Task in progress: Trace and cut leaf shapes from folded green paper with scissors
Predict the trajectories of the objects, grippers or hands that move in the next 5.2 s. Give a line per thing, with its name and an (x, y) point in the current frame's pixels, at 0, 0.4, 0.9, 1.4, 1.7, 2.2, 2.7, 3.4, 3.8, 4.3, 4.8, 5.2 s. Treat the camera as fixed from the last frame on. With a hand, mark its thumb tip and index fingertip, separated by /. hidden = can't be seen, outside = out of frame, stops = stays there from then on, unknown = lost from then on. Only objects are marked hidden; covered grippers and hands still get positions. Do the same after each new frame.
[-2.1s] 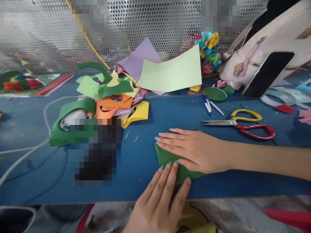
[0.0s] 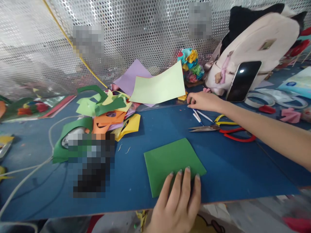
white and blue drawing compass: (200, 116) (191, 109) (174, 153) (172, 161) (172, 167) (170, 169) (171, 169) (169, 171) (170, 171) (170, 171) (153, 159) (160, 150)
left hand: (192, 198)/(196, 177) (194, 202)/(197, 178) (194, 201)/(196, 179) (196, 201)/(197, 184) (196, 205)/(197, 187) (195, 204)/(198, 188) (195, 204)/(198, 189) (197, 207)/(199, 193) (198, 208)/(199, 193) (199, 210)/(199, 193) (197, 207)/(198, 192) (196, 206)/(199, 192)
right hand: (189, 106)/(188, 104) (188, 97)/(186, 97) (171, 145)/(168, 145) (170, 157)/(169, 156) (169, 162)/(169, 161) (166, 166)/(167, 169) (167, 165)/(169, 166) (165, 166)/(169, 169) (166, 166)/(170, 170) (166, 170)/(171, 175) (150, 157)/(162, 158) (155, 143)/(169, 144)

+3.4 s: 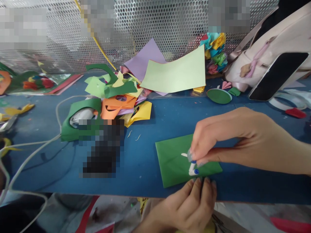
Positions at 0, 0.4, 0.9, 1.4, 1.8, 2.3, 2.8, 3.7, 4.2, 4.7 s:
white and blue drawing compass: (191, 164) (193, 164) (191, 164) (173, 149) (181, 140) (192, 144) (194, 150) (192, 148) (194, 147) (195, 146)
left hand: (209, 202)/(214, 189) (210, 203)/(214, 189) (211, 205)/(214, 189) (208, 202)/(214, 188) (208, 202)/(214, 189) (208, 204)/(214, 189) (208, 203)/(215, 188) (208, 208)/(214, 191) (162, 200)/(161, 184) (187, 214)/(198, 204)
right hand: (195, 158)/(200, 163) (197, 159)/(203, 164) (196, 163)/(203, 169) (175, 146)/(190, 149) (179, 131)/(197, 135) (196, 129)/(215, 136) (198, 138)/(220, 146) (191, 139)/(212, 141) unknown

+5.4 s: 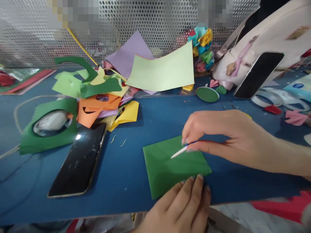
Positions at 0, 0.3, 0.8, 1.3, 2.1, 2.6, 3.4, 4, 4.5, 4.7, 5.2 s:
white and blue drawing compass: (182, 150) (184, 157) (180, 166) (164, 176) (170, 144) (177, 147) (177, 145) (186, 153) (181, 145) (175, 147) (188, 157)
right hand: (188, 147)/(196, 150) (189, 159)/(204, 162) (182, 179)/(202, 179) (149, 175)/(176, 169) (164, 129)/(196, 129) (165, 132)/(208, 133) (178, 140)/(188, 140) (185, 140)/(195, 144) (180, 134)/(180, 139) (173, 137)/(171, 144) (197, 158)/(201, 161)

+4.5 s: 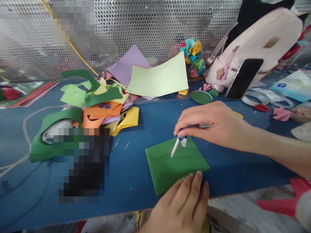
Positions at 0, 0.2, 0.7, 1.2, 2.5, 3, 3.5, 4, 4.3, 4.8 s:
folded green paper: (175, 164) (175, 164) (175, 164) (175, 164) (182, 151) (187, 143) (183, 126) (187, 128) (190, 153) (184, 124)
white and blue drawing compass: (179, 143) (174, 145) (185, 153) (187, 161) (208, 106) stops
scissors with red and yellow handles: (222, 123) (222, 123) (222, 123) (222, 123) (222, 123) (222, 123) (220, 123) (227, 107) (237, 75) (209, 86)
left hand: (200, 205)/(208, 185) (199, 204)/(207, 185) (200, 203)/(207, 185) (201, 206)/(208, 187) (188, 137)/(175, 140) (188, 127)/(182, 136) (177, 116)/(172, 127) (181, 126)/(173, 121) (185, 140)/(187, 138) (175, 119)/(175, 111)
right hand: (177, 133)/(177, 138) (172, 136)/(170, 142) (192, 151)/(196, 154) (185, 159)/(196, 161) (196, 131)/(194, 133) (192, 117)/(195, 125) (227, 121)/(221, 115) (232, 115)/(233, 113) (216, 112)/(216, 108) (197, 112)/(207, 104)

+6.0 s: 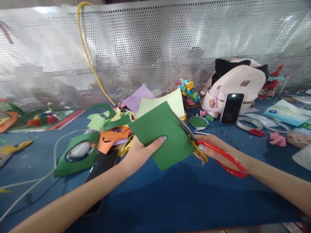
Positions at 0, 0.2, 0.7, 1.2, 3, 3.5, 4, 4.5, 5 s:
folded green paper: (163, 135) (168, 141) (176, 149) (180, 153) (164, 130) (165, 131) (165, 133) (167, 135) (167, 135)
scissors with red and yellow handles: (194, 140) (203, 122) (212, 128) (212, 124) hidden hidden hidden (201, 147) (202, 148)
left hand: (165, 135)/(160, 122) (170, 141)/(169, 131) (178, 145)/(179, 137) (184, 148)/(186, 144) (163, 129)/(160, 114) (163, 129)/(157, 111) (167, 132)/(159, 113) (165, 132)/(157, 116) (165, 132)/(158, 116)
right hand: (195, 147)/(192, 150) (193, 142)/(199, 141) (191, 144)/(199, 140) (189, 141)/(201, 136) unknown

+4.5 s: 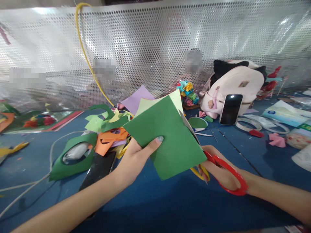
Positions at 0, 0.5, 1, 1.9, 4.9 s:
scissors with red and yellow handles: (200, 149) (201, 150) (204, 156) (203, 152) hidden
left hand: (163, 134)/(156, 117) (163, 134)/(156, 118) (163, 137)/(158, 122) (163, 135)/(158, 120) (157, 133)/(151, 122)
right hand: (193, 162)/(196, 168) (193, 163)/(197, 167) (190, 162)/(202, 178) (189, 160)/(201, 172) unknown

